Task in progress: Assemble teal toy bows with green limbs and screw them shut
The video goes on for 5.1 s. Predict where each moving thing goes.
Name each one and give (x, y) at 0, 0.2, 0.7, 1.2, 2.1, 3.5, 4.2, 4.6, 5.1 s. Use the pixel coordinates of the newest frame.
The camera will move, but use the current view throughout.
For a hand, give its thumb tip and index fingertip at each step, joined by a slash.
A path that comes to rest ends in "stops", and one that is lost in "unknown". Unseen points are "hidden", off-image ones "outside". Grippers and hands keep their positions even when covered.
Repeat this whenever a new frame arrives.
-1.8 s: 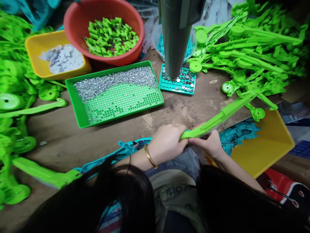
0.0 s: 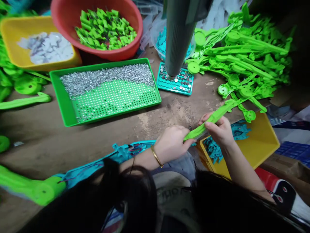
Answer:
green bow limb with clear blade: (211, 121) (206, 121) (195, 119) (198, 113) stops
teal bow half with wiring: (125, 151) (124, 151) (134, 151) (130, 156) (129, 149) (136, 143) (135, 145) stops
left hand: (195, 140)/(188, 140) (195, 139)/(187, 140) (140, 129)/(142, 127) (126, 157)/(129, 153) (136, 156)/(140, 151) (145, 160)/(142, 149) (144, 159)/(142, 149) (144, 161)/(141, 149) (81, 91)/(78, 78)
right hand: (209, 119)/(206, 117) (229, 97)/(218, 100) (202, 97)/(202, 93) (163, 140)/(164, 138) (141, 148)/(141, 143) (162, 142)/(159, 137) (162, 141)/(154, 135) (168, 138)/(166, 136) (170, 132)/(165, 129)

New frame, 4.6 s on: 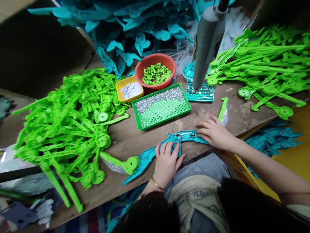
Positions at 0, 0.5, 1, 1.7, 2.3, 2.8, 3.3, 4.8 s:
teal bow cover half: hidden hidden hidden outside outside hidden (37, 88) hidden
left hand: (182, 153)/(179, 143) (152, 104)/(150, 97) outside outside outside outside/(6, 28) (92, 96)/(107, 98) unknown
right hand: (199, 134)/(197, 133) (201, 127)/(197, 127) (191, 117)/(186, 116) outside/(149, 10) outside/(150, 16) (146, 74)/(149, 72) (142, 97)/(143, 92) (143, 92)/(144, 97)

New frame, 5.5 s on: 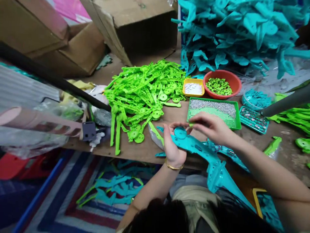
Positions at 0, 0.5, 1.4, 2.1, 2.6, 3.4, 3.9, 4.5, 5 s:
teal bow cover half: (217, 170) (224, 193) (211, 163) (179, 130) (213, 129) (222, 131) (222, 132) (216, 142) (212, 148)
small green plastic insert: (191, 125) (185, 146) (164, 134) hidden hidden hidden hidden hidden hidden
left hand: (164, 122)/(179, 125) (169, 134)/(184, 137) (141, 126)/(164, 124) (187, 137)/(189, 138) (152, 142)/(154, 147) (190, 156)/(188, 149) (204, 153)/(200, 142) (150, 160)/(150, 159) (152, 152)/(163, 156)
right hand: (194, 121)/(191, 119) (190, 148)/(186, 148) (221, 152)/(213, 145) (206, 139)/(199, 118) (239, 144)/(236, 127) (251, 149)/(248, 133) (252, 149)/(249, 134) (248, 157)/(241, 139) (240, 159)/(233, 141)

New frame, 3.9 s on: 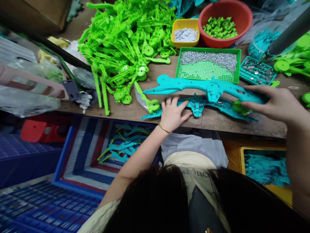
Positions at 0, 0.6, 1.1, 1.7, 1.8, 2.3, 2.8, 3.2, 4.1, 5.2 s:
green bow limb with clear blade: (274, 85) (274, 85) (274, 85) (274, 85) (274, 85) (274, 85) (274, 85) (274, 85) (267, 99) (276, 88)
green bow limb with clear blade: (142, 97) (142, 97) (142, 97) (142, 97) (142, 97) (142, 97) (142, 97) (142, 97) (142, 97) (143, 90)
teal bow cover half: (213, 89) (205, 101) (198, 104) (199, 102) (199, 103) (199, 103) (199, 105) (199, 105) (207, 99) (216, 94)
left hand: (191, 113)/(188, 102) (132, 116)/(135, 118) (135, 110)/(148, 115) (134, 110)/(147, 113) (135, 110)/(148, 113) (136, 110)/(147, 114) (138, 110)/(147, 114) (137, 110)/(135, 108) (241, 111)/(229, 107) (237, 113)/(237, 96)
right hand: (242, 104)/(244, 88) (235, 110)/(233, 94) (227, 114)/(224, 97) (227, 109)/(222, 95) (226, 109)/(222, 95) (227, 111)/(223, 97) (225, 113)/(223, 99) (226, 111)/(223, 99) (258, 103)/(268, 97) (269, 108)/(261, 111)

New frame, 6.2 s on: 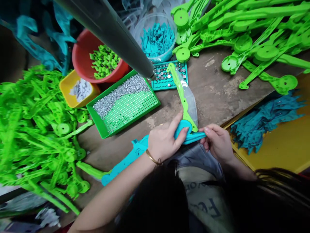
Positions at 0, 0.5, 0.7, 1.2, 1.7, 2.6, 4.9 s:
green bow limb with clear blade: (185, 97) (195, 92) (196, 93) (200, 86) (204, 81) (178, 100) hidden
green bow limb with clear blade: (91, 171) (91, 171) (94, 173) (91, 171) (97, 167) (91, 175) (97, 182)
teal bow half with wiring: (140, 151) (141, 150) (144, 149) (153, 156) (154, 145) (158, 141) (134, 177)
teal bow cover half: (139, 148) (140, 146) (143, 145) (149, 147) (153, 140) (154, 139) (146, 158)
left hand: (185, 129)/(179, 114) (187, 122)/(183, 106) (186, 120)/(184, 104) (181, 117)/(180, 112) (147, 127)/(147, 122) (138, 152)/(135, 159) (150, 198)/(150, 189)
right hand: (204, 129)/(199, 132) (207, 121)/(197, 122) (206, 120)/(201, 123) (193, 124)/(192, 122) (202, 114)/(199, 115) (159, 145)/(164, 143) unknown

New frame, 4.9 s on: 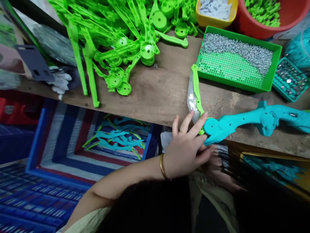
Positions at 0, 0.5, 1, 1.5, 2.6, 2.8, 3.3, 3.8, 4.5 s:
green bow limb with clear blade: (195, 96) (195, 92) (191, 95) (184, 83) (192, 77) stops
teal bow half with wiring: (266, 123) (265, 122) (253, 121) (248, 119) (250, 117) stops
teal bow cover half: (266, 118) (265, 117) (254, 116) (248, 114) stops
small teal battery cover: hidden hidden hidden hidden hidden outside (266, 112) (261, 113) (259, 113)
left hand: (212, 150)/(206, 143) (205, 143)/(201, 139) (224, 124)/(218, 115) (211, 119)/(206, 111) (206, 115)/(203, 111) (206, 114)/(202, 109) (207, 115)/(203, 109) (207, 115)/(204, 108) (203, 116)/(201, 107)

